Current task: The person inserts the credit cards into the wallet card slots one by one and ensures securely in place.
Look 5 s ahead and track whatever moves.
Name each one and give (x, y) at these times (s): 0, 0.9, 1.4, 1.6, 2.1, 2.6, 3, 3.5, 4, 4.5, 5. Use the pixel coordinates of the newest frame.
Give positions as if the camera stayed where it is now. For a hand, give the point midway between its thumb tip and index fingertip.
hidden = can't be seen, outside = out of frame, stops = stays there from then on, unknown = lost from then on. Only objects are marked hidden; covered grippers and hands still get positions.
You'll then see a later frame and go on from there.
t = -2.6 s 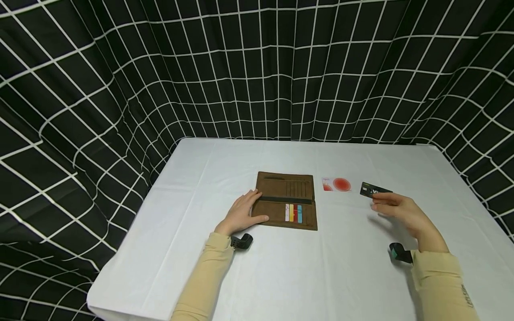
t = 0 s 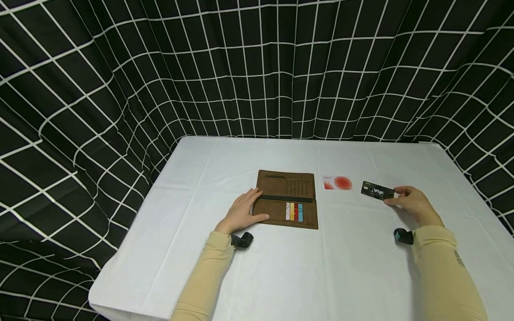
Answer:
black VIP card: (377, 192) (381, 190) (381, 191) (381, 191) (369, 187) (346, 195) (331, 201) (324, 206) (320, 207) (318, 210) (318, 214)
right hand: (395, 196) (398, 195) (401, 192) (401, 190) (391, 189) (366, 195) (351, 198) (343, 201) (339, 203) (337, 207) (336, 209)

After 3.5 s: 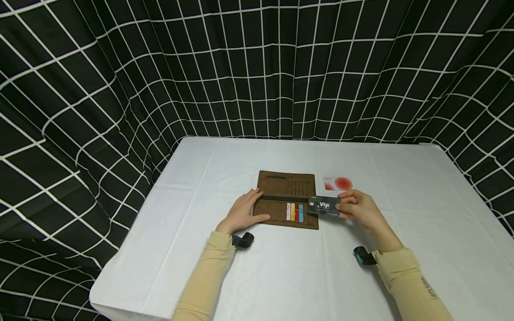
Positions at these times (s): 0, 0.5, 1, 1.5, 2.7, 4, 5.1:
black VIP card: (324, 206) (321, 207) (319, 210) (318, 215) (314, 214) (310, 213) (308, 213)
right hand: (343, 202) (339, 203) (338, 207) (337, 210) (330, 209) (328, 215) (322, 212)

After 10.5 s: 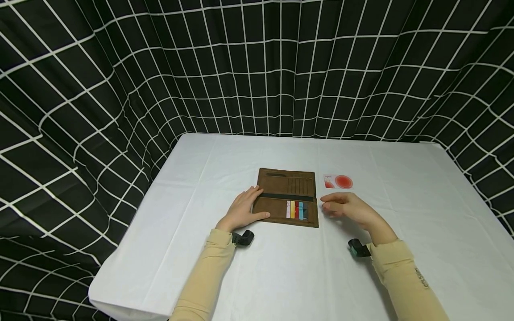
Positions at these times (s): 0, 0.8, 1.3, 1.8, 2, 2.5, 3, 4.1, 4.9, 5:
right hand: (329, 203) (352, 187) (358, 176) (359, 172) (357, 174) (352, 179) (351, 181) (355, 182) stops

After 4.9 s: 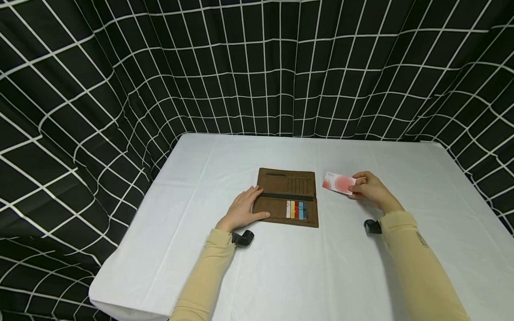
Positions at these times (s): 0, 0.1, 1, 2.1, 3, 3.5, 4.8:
white card with red circle: (339, 184) (338, 184) (334, 194) (326, 203) (324, 211) stops
right hand: (356, 182) (355, 183) (352, 193) (341, 202) (339, 209) (339, 210) (333, 210)

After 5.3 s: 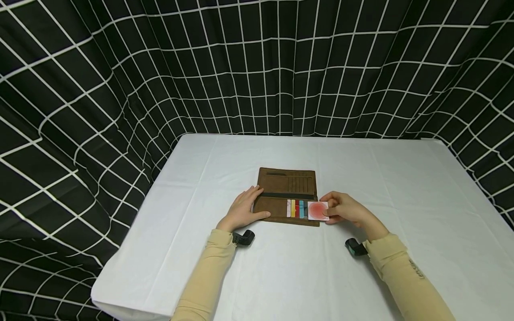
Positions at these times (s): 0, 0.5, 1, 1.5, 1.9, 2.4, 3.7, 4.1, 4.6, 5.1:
right hand: (328, 208) (332, 212) (332, 213) (328, 211) (325, 211) (324, 212) (319, 212) stops

